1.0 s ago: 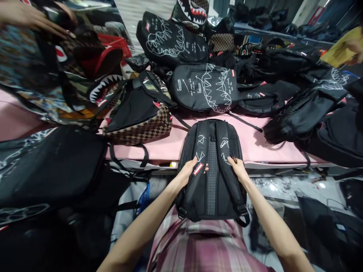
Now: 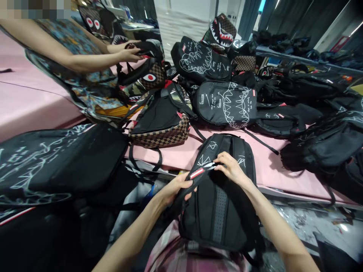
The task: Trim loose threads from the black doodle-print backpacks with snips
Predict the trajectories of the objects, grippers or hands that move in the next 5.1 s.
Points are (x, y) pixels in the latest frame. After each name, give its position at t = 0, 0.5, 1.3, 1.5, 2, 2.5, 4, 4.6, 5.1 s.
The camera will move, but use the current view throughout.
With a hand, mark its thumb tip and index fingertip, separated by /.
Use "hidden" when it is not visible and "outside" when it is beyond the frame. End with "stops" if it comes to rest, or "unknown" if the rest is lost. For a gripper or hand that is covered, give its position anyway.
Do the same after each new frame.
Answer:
small thread snips: (214, 164) (227, 177) (228, 178) (228, 171) (214, 160) (212, 161) (217, 166) stops
left hand: (194, 182)/(198, 179) (215, 183)/(214, 177) (217, 186)/(215, 181) (212, 185)/(212, 181) (194, 177)/(198, 178) (193, 175)/(198, 175) (201, 187)/(204, 180) (200, 187)/(204, 182) (202, 188)/(203, 184)
right hand: (215, 167)/(213, 163) (229, 180)/(229, 178) (227, 179)/(228, 177) (229, 173)/(228, 172) (215, 163)/(213, 160) (213, 163)/(211, 161) (219, 167)/(217, 166) (217, 168)/(215, 166) (216, 170)/(214, 167)

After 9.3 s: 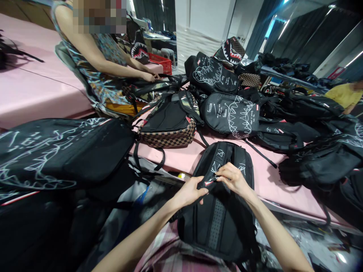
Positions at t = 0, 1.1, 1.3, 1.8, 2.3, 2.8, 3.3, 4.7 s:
black doodle-print backpack: (218, 203) (217, 204) (218, 202) (219, 204) (220, 205) (222, 206) (222, 200) (232, 187)
small thread snips: (216, 177) (218, 179) (230, 178) (229, 189) (234, 192) (230, 188) (269, 217) (267, 171)
left hand: (208, 192)/(209, 189) (210, 192)/(210, 188) (214, 194)/(218, 178) (227, 197)/(229, 181) (225, 198)/(227, 184) (224, 199)/(226, 184) (196, 184)/(210, 192) (229, 135)/(228, 133)
right hand: (217, 179)/(215, 176) (218, 180)/(215, 177) (230, 181)/(228, 175) (233, 194)/(232, 186) (237, 197)/(235, 192) (235, 192)/(233, 188) (269, 221)/(268, 214) (258, 168)/(258, 174)

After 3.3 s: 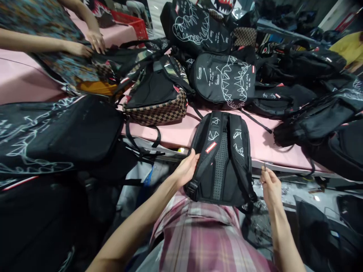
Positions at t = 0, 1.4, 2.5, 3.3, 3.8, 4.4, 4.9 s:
black doodle-print backpack: (221, 160) (230, 149) (229, 147) stops
small thread snips: (264, 169) (263, 132) (264, 144) (262, 128) (260, 126) stops
left hand: (195, 149)/(209, 155) (224, 99)/(222, 98) (257, 115)/(247, 114) (256, 118)/(245, 119) stops
right hand: (264, 171)/(263, 168) (255, 130)/(254, 137) (261, 141)/(250, 144) (264, 130)/(263, 129) (262, 126)/(261, 125) stops

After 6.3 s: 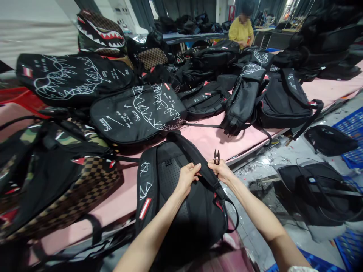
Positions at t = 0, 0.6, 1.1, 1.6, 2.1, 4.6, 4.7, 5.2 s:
black doodle-print backpack: (180, 196) (181, 205) (177, 201) (173, 192) (169, 197) (185, 208) (185, 208) (186, 203)
small thread snips: (217, 158) (211, 167) (212, 169) (211, 167) (207, 170) (200, 177) (199, 174) (193, 157)
left hand: (203, 165)/(199, 170) (193, 172)/(191, 177) (111, 173)/(110, 163) (113, 161)/(129, 163) (111, 164)/(128, 162) (177, 180)/(179, 177) (178, 177)/(178, 175) (179, 172)/(182, 174)
right hand: (207, 166)/(207, 167) (201, 171)/(204, 176) (204, 170)/(204, 174) (203, 171)/(202, 170) (198, 175)/(199, 173) (201, 176)/(190, 177) (199, 173)/(189, 174) (193, 159)/(187, 156)

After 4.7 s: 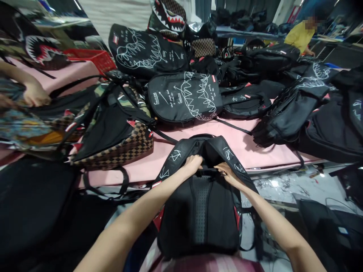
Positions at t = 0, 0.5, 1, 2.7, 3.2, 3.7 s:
black doodle-print backpack: (201, 198) (202, 194) (202, 195) (194, 194) (191, 196) (195, 194)
small thread snips: (222, 173) (220, 154) (211, 150) (214, 199) (216, 198) (219, 197)
right hand: (222, 171)/(213, 169) (220, 156)/(215, 151) (210, 159)/(211, 158) (206, 203)/(205, 199) (206, 199)/(205, 199) (208, 199)/(208, 196)

